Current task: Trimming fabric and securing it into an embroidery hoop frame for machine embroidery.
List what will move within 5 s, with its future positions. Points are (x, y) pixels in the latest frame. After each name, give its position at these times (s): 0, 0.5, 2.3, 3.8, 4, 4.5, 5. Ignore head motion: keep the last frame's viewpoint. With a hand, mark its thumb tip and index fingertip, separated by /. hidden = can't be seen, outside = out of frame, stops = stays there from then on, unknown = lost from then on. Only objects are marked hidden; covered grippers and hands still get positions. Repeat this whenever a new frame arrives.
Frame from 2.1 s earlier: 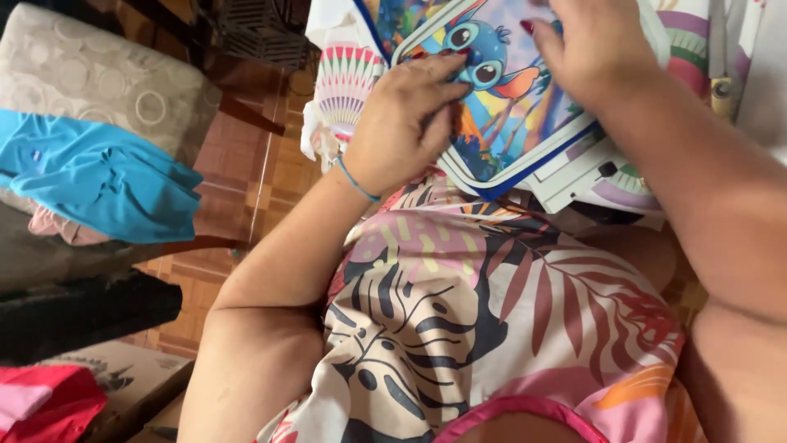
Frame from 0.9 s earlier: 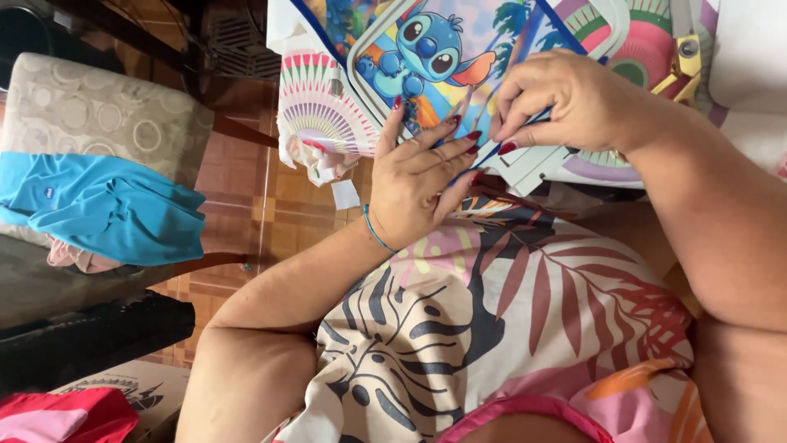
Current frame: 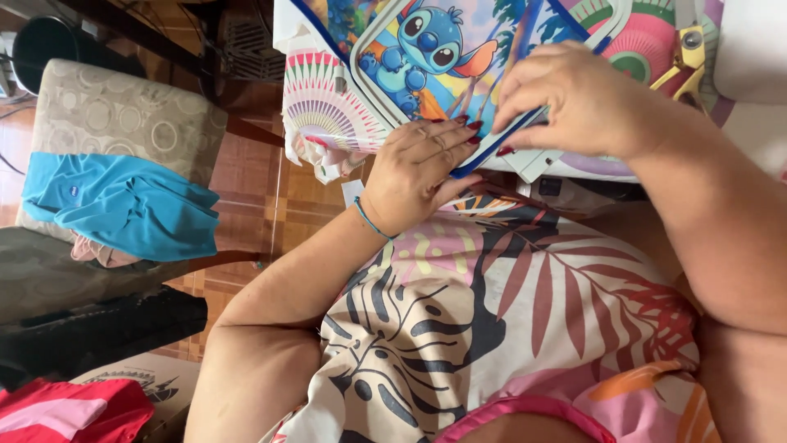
Stitch print fabric with blue trim: (440, 52) (455, 39) (434, 4) (436, 23) stops
white embroidery hoop: (482, 52) (494, 41) (471, 3) (463, 23) (461, 19) (453, 24) (457, 26)
left hand: (480, 180)/(474, 147) (479, 167)/(458, 113) (467, 134)/(469, 119) (465, 147)/(465, 125) (455, 144)/(457, 116) (450, 151)/(451, 124) (452, 151)/(453, 124)
right hand: (503, 142)/(497, 129) (500, 150)/(493, 138) outside (498, 111)/(494, 117) (506, 110)/(503, 115) (495, 114)/(479, 117) (509, 109)/(491, 112)

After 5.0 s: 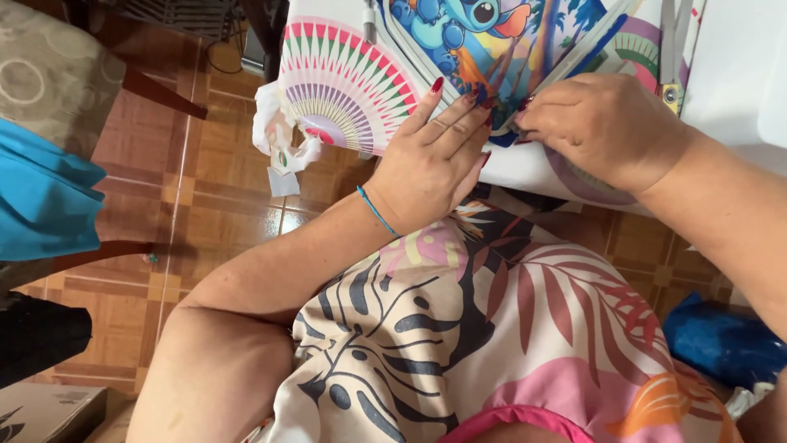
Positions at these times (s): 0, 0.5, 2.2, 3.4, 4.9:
Stitch print fabric with blue trim: (482, 20) (485, 29) (514, 2) (523, 27) (537, 16)
white embroidery hoop: (509, 27) (511, 37) (560, 23) (584, 45) (582, 41)
grey hoop clip: (519, 113) (517, 127) (540, 136) (551, 143) (556, 144)
left hand: (488, 160)/(490, 131) (488, 160)/(492, 133) outside (420, 36)/(392, 62) (459, 30)/outside
right hand: (537, 123)/(519, 123) (519, 133)/(518, 118) (547, 153)/(556, 122) (544, 159)/(562, 131) (553, 163)/(570, 128)

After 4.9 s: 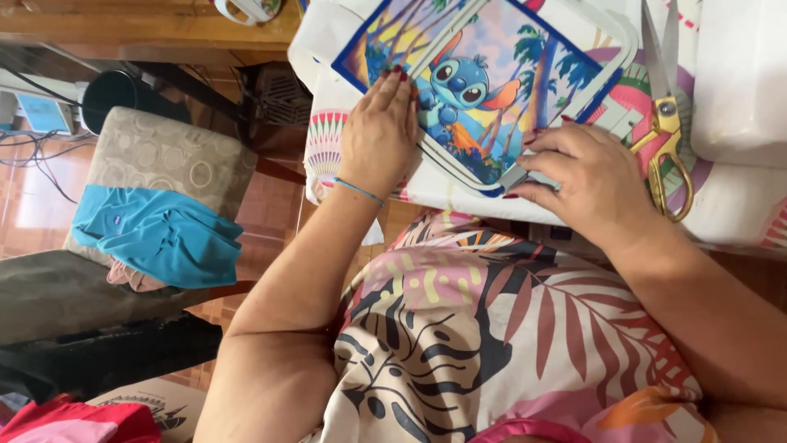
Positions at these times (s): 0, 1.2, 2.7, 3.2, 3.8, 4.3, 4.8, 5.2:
Stitch print fabric with blue trim: (470, 79) (463, 74) (453, 89) (469, 81) (467, 92) (468, 84) (462, 106) (458, 114)
white embroidery hoop: (516, 89) (512, 76) (499, 83) (506, 80) (513, 88) (504, 91) (492, 111) (490, 118)
grey hoop clip: (513, 176) (532, 181) stops
grey hoop clip: hidden hidden (388, 75) (391, 78) (398, 80) (399, 103) (400, 129) (400, 129)
left hand: (415, 100)/(408, 76) (412, 107)/(406, 78) (392, 91)/(380, 93) (392, 91)/(380, 56) (394, 87)/(401, 78) (454, 191)/(463, 154) (491, 216)/(482, 185) (427, 240)/(420, 250)
right hand: (514, 193)/(521, 161) (476, 105)/(455, 51) (403, 67)/(392, 65) (424, 70)/(381, 61) (426, 71)/(393, 61) (489, 214)/(469, 173) (521, 214)/(515, 196) (538, 255)/(535, 263)

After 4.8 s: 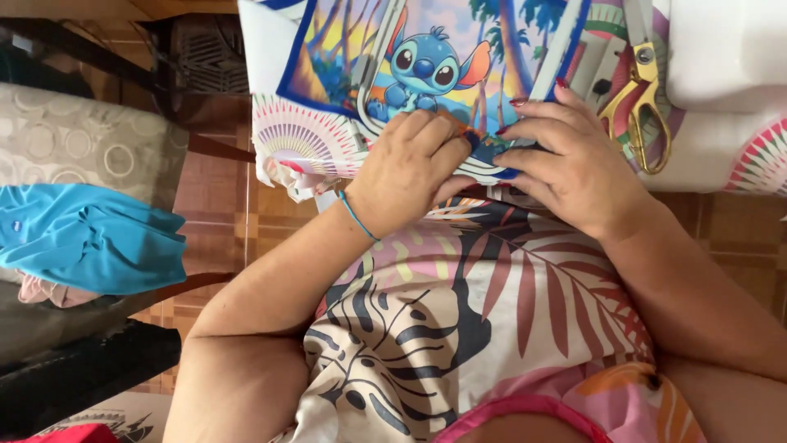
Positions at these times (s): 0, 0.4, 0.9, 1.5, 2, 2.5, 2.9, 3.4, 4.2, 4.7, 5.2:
Stitch print fabric with blue trim: (430, 59) (427, 69) (427, 69) (427, 69) (427, 69) (438, 129) (433, 139) (437, 151) (695, 77) (784, 70) (757, 67)
white embroidery hoop: (465, 64) (463, 72) (463, 72) (463, 72) (463, 72) (471, 133) (466, 142) (471, 148) (747, 77) outside outside
white backing sheet: hidden hidden hidden hidden hidden (272, 164) (293, 200) (299, 204) (451, 157) (467, 161) (482, 164)
left hand: (477, 184)/(463, 150) (409, 217)/(400, 229) (415, 186)/(434, 189) (422, 185)/(460, 179) (431, 215)/(441, 205) (404, 211)/(405, 221) (405, 213)/(408, 226) (399, 210)/(405, 218) (583, 161)/(551, 186) (665, 162)/(638, 217) (622, 155)/(609, 207)
right hand: (503, 177)/(496, 159) (525, 220)/(521, 228) (489, 169)/(465, 183) (507, 195)/(475, 201) (488, 166)/(452, 188) (504, 211)/(500, 201) (494, 204)/(503, 193) (505, 212)/(513, 199) outside/(774, 182) outside outside

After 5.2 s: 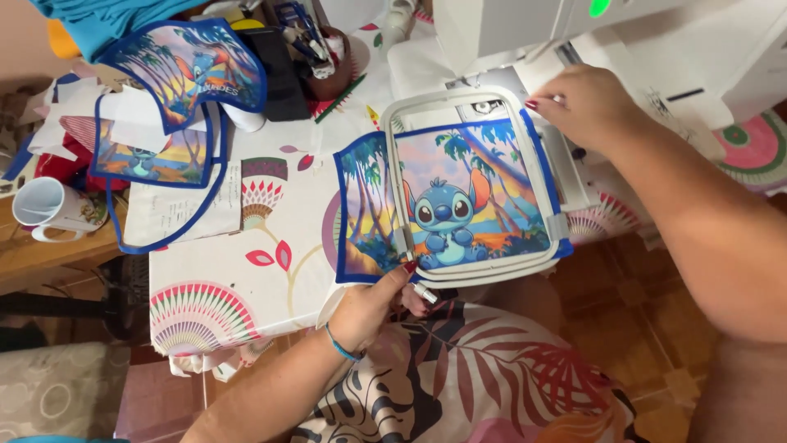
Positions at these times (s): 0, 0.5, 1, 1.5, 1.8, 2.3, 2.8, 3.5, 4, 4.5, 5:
Stitch print fabric with blue trim: (443, 197) (454, 211) (455, 199) (445, 200) (437, 190) (444, 125) (447, 101) (455, 114) stops
white embroidery hoop: (472, 185) (485, 196) (485, 186) (473, 188) (464, 179) (469, 113) (470, 91) (478, 106) (483, 106) stops
white backing sheet: (317, 305) (332, 305) (340, 306) (331, 309) (325, 305) (368, 277) (370, 268) (379, 268) (383, 260) (298, 195) (320, 222)
left hand: (406, 267)/(419, 304) (412, 279)/(425, 303) (418, 270)/(433, 307) (407, 269)/(422, 303) (400, 256)/(418, 290) (415, 184)/(433, 219) (424, 156)/(406, 191) (436, 166)/(410, 211) (436, 162)/(417, 159) (290, 258)/(273, 231) (289, 286)/(293, 274)
right hand: (539, 102)/(542, 106) (504, 95)/(530, 103) (493, 84)/(511, 84) (512, 72)/(503, 75) (513, 71)/(499, 69) (601, 87)/(568, 68) (576, 100)/(550, 49) (589, 102)/(575, 62) (582, 69)/(551, 51) (579, 110)/(565, 94) (557, 88)/outside

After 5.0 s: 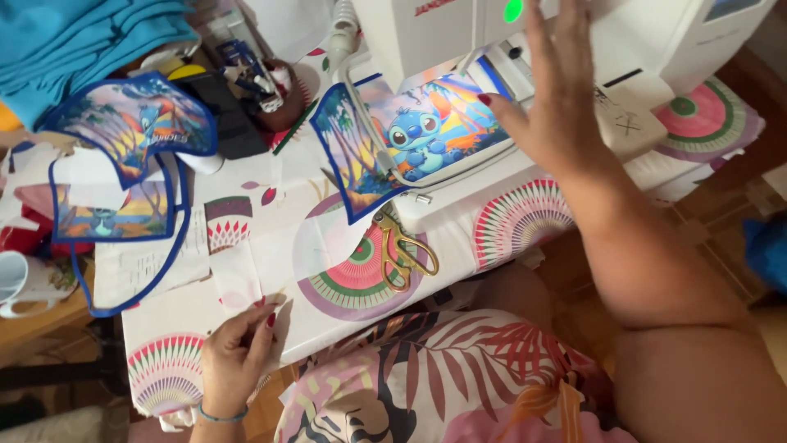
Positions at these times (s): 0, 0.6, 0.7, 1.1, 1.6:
white backing sheet: (289, 252) (348, 219) stops
left hand: (265, 321)/(268, 308) outside outside outside outside/(357, 10)
right hand: (495, 92)/(535, 4) (472, 105)/(531, 13) (472, 104)/(530, 14) (475, 105)/(526, 16) (473, 109)/(522, 18)

